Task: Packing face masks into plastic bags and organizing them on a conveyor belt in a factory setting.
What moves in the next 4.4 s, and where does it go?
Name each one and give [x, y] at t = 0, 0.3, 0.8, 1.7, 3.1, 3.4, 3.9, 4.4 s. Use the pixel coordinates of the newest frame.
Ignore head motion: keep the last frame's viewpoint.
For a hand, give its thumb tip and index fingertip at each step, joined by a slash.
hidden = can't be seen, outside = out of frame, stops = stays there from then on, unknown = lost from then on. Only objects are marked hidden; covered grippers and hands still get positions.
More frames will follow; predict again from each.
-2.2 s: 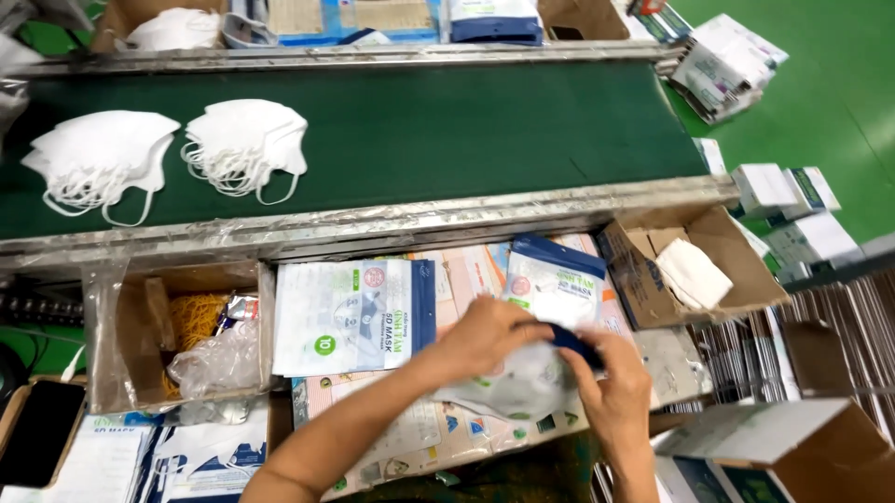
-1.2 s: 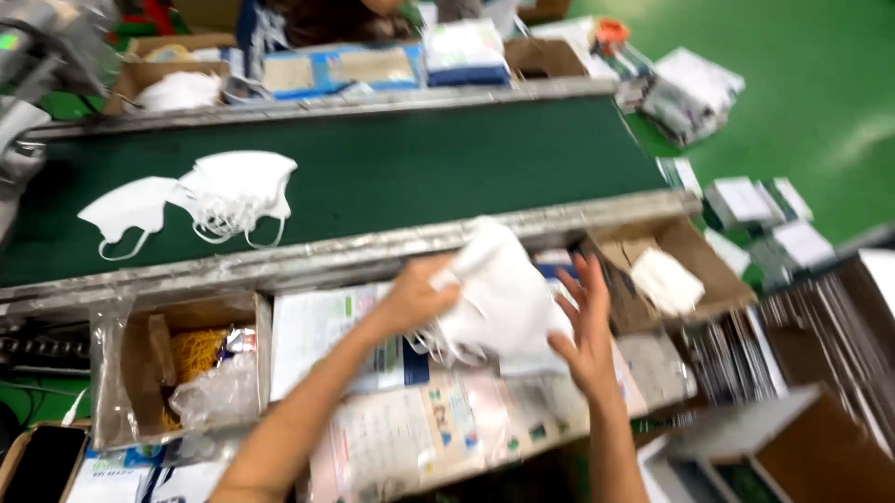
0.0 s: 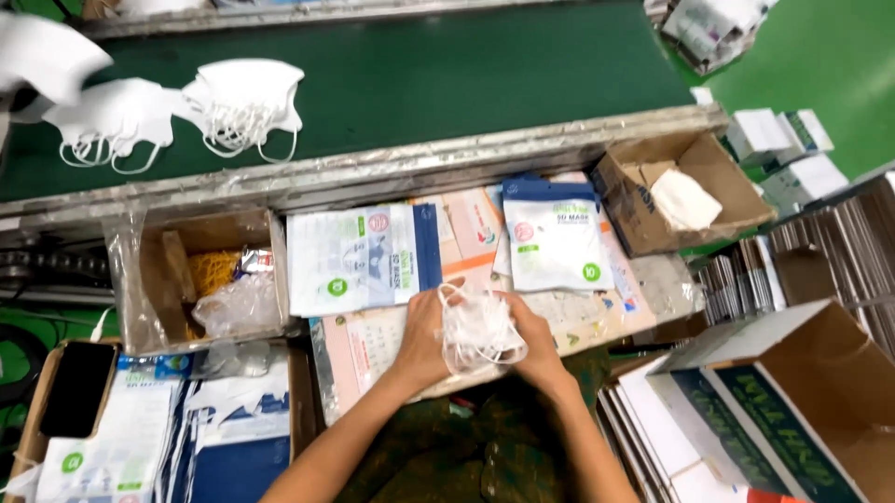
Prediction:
white and blue mask bag: [364, 257] [364, 257] [364, 257] [364, 257] [364, 257] [364, 258] [400, 283] [425, 284]
stack of white face masks: [478, 328] [488, 344] [506, 314] [491, 292] [519, 298] [528, 295] [523, 298] [517, 298]
left hand: [486, 346]/[468, 287] [492, 356]/[494, 315] [464, 317]/[482, 288] [499, 332]/[482, 258] [469, 266]/[460, 248] [436, 253]/[426, 246] [453, 285]/[447, 283] [477, 297]/[474, 296]
right hand: [486, 343]/[494, 291] [481, 343]/[484, 283] [524, 349]/[558, 297] [612, 415]/[618, 412] [499, 317]/[512, 291] [505, 319]/[517, 298] [503, 321]/[515, 297] [494, 305]/[501, 283]

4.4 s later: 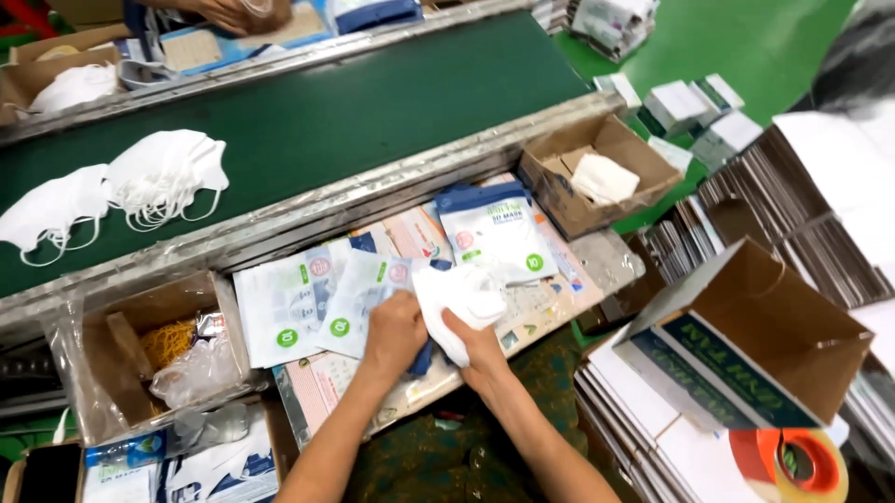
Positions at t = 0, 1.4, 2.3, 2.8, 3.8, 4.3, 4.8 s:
white and blue mask bag: [375, 310] [394, 341] [378, 297] [465, 349] [454, 332] [476, 240] [471, 226]
stack of white face masks: [459, 303] [502, 294] [448, 319] hidden hidden hidden hidden
stack of white face masks: [165, 173] [165, 173] [165, 173] [165, 173] [165, 173] [259, 127] [325, 118]
left hand: [426, 311]/[424, 311] [435, 310]/[407, 284] [392, 303]/[391, 287] [474, 324]/[460, 285] [454, 299]/[460, 306] [337, 136]/[260, 84] [319, 132]/[319, 127]
right hand: [445, 315]/[451, 292] [491, 317]/[494, 304] [452, 330]/[456, 306] [512, 344]/[501, 341] [497, 320]/[515, 280] [488, 258]/[521, 213] [500, 223]/[527, 187]

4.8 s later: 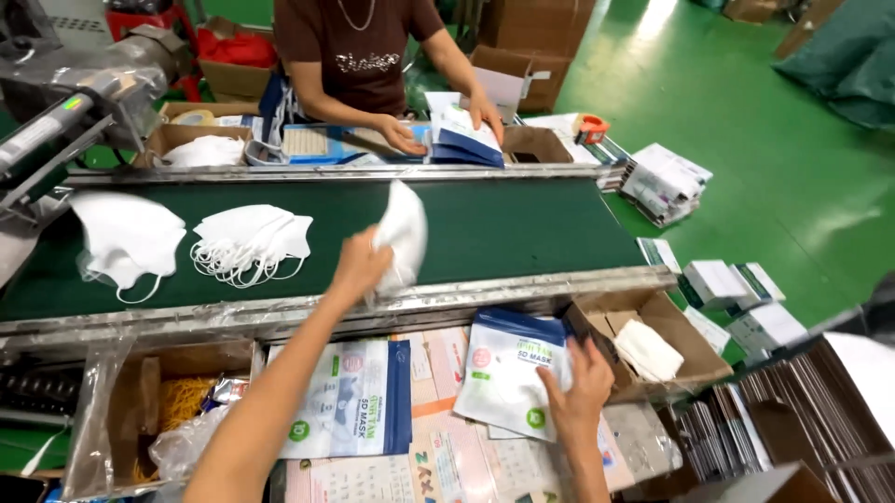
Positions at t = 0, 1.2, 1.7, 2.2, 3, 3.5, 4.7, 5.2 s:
white and blue mask bag: [513, 373] [509, 402] stops
white and blue mask bag: [347, 398] [347, 398] [347, 398] [347, 398] [336, 411] [389, 419] outside [503, 419]
stack of white face masks: [399, 240] [456, 500] [453, 499] outside [488, 463] [487, 424] hidden hidden
left hand: [388, 249]/[389, 243] outside/[448, 462] outside/[440, 443] outside/[460, 443] [400, 400]/[398, 398] [413, 410]/[417, 388] outside/[485, 492] [460, 363]/[471, 376]
right hand: [539, 370]/[572, 342] [482, 497]/[534, 429] [453, 495]/[462, 451] [459, 478]/[461, 431] [472, 480]/[490, 451] [463, 433]/[472, 419] outside/[504, 495] [504, 471]/[583, 402]

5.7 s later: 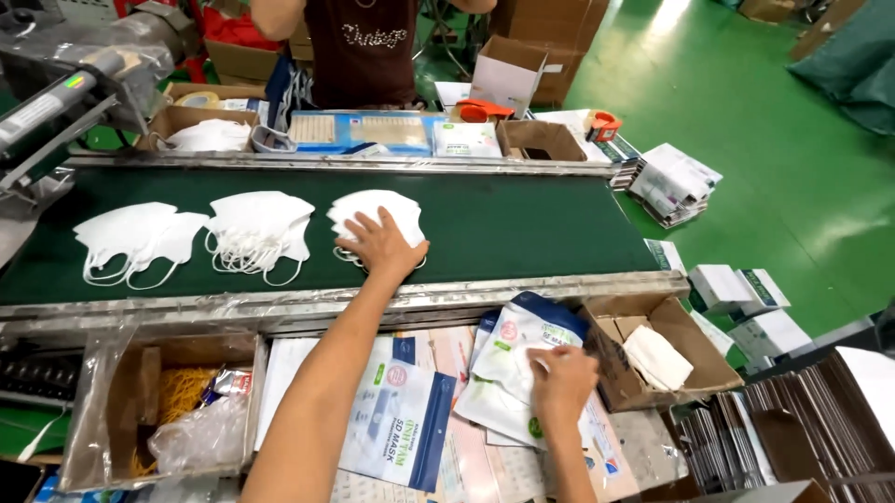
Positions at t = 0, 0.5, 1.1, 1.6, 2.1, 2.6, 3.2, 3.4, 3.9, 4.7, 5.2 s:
white and blue mask bag: [396, 422] [396, 422] [396, 422] [396, 422] [396, 422] [373, 414] [390, 428] [430, 446] [450, 500] [518, 393] [538, 361]
stack of white face masks: [378, 226] [509, 381] [495, 466] outside outside [514, 474] [428, 461] [470, 447] hidden hidden hidden
stack of white face masks: [137, 238] [137, 238] [137, 238] [137, 238] [137, 238] [137, 238] [137, 238] [137, 238] [137, 238] [137, 238] [259, 231]
left hand: [423, 246]/[378, 208] [478, 371]/[487, 340] outside/[481, 451] outside/[455, 452] outside/[507, 487] [422, 416]/[418, 413] [435, 448]/[419, 382] [478, 468]/[482, 422] outside/[469, 475] [491, 338]/[487, 331] [306, 251]/[261, 211]
right hand: [534, 365]/[532, 355] [543, 370]/[568, 317] [517, 466]/[532, 438] [476, 495]/[483, 440] outside/[483, 444] [496, 488]/[512, 449] [450, 462]/[447, 422] [468, 481]/[473, 468] outside/[464, 497] [514, 443]/[593, 386] [541, 374]/[530, 359]

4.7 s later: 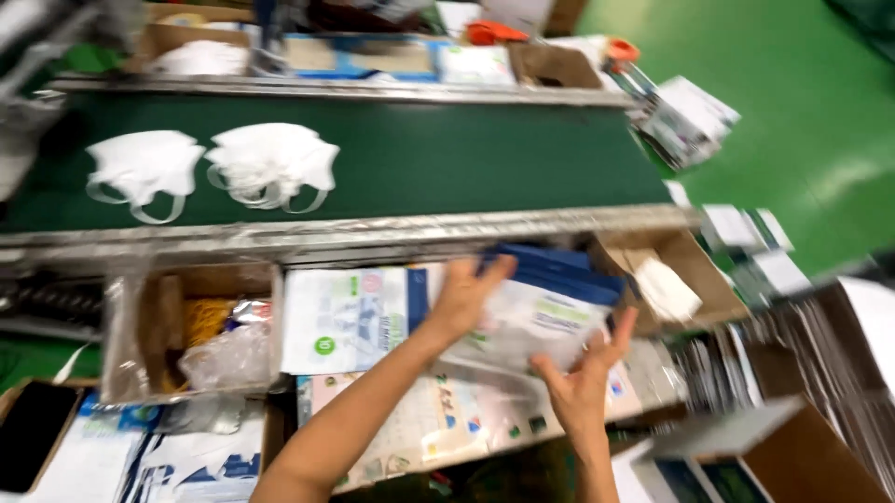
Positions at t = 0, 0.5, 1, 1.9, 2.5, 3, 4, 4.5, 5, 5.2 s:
white and blue mask bag: [534, 314] [551, 293] stops
white and blue mask bag: [352, 319] [352, 319] [352, 319] [352, 319] [352, 319] [352, 330] [452, 366] [450, 434] [464, 440] [488, 415]
stack of white face masks: [273, 163] [277, 150] [481, 317] [469, 406] [472, 440] [511, 382] [476, 399] hidden hidden hidden
left hand: [512, 261]/[507, 256] [322, 178]/[276, 134] [453, 312]/[453, 277] [455, 436]/[455, 391] [468, 457]/[479, 430] [428, 315]/[409, 299] [468, 385]/[475, 338] [464, 424]/[469, 400] [489, 417]/[488, 406] [495, 372]/[495, 361]
right hand: [527, 361]/[608, 312] [552, 306]/[543, 291] [510, 310]/[534, 255] [490, 412]/[543, 354] [457, 436]/[456, 385] [485, 396]/[502, 368] [476, 399]/[464, 365] [491, 433]/[487, 416] [500, 418]/[505, 411] [516, 397]/[538, 376]

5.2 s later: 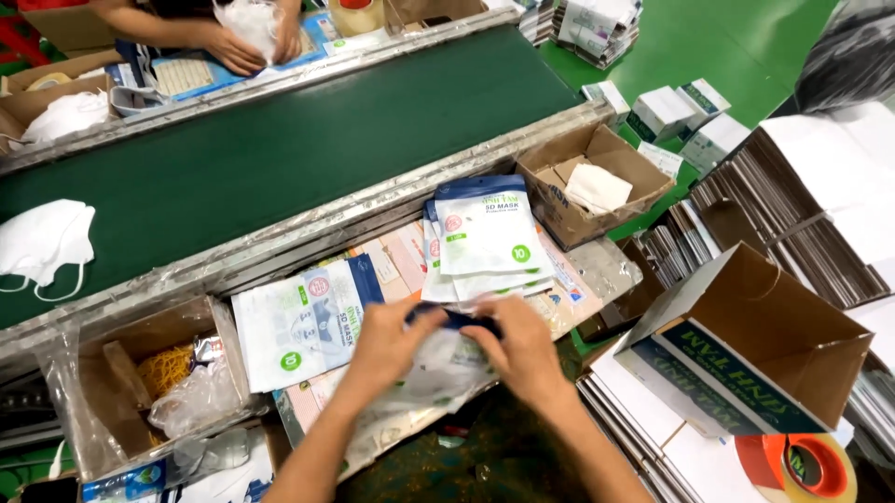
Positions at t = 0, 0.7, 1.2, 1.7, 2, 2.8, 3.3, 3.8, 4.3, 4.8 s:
white and blue mask bag: hidden hidden [473, 252] [604, 242] hidden hidden hidden hidden hidden hidden
white and blue mask bag: hidden hidden [472, 274] [599, 262] hidden hidden hidden hidden hidden hidden
white and blue mask bag: hidden hidden [471, 292] [594, 281] hidden hidden hidden hidden hidden hidden
white and blue mask bag: [487, 226] [478, 272] [471, 308] [590, 294] hidden hidden hidden hidden hidden hidden
white and blue mask bag: [441, 356] [481, 240] [471, 327] [582, 308] [851, 299] [726, 390] [743, 358] stops
stack of white face masks: [45, 245] [45, 245] [45, 245] hidden hidden hidden hidden hidden [123, 192] [269, 165]
open white and green printed carton: [738, 340] [738, 340] [738, 340] [738, 340] [738, 345] [748, 358] [744, 356] [740, 340] [720, 316] [698, 290]
left hand: [440, 316]/[440, 306] [474, 242]/[414, 222] [458, 355]/[401, 248] [487, 293]/[451, 210] [691, 363]/[728, 324] [699, 360]/[708, 365] [703, 354]/[713, 357] [693, 375]/[758, 345] [258, 195]/[179, 154] [275, 190]/[276, 175]
right hand: [467, 331]/[480, 306] [489, 252]/[502, 234] [486, 339]/[510, 265] [574, 330]/[589, 304] [814, 335]/outside [707, 358]/[712, 352] [769, 281]/[770, 274] [806, 200]/[804, 197] [702, 219]/[700, 202] [558, 308]/[562, 261]

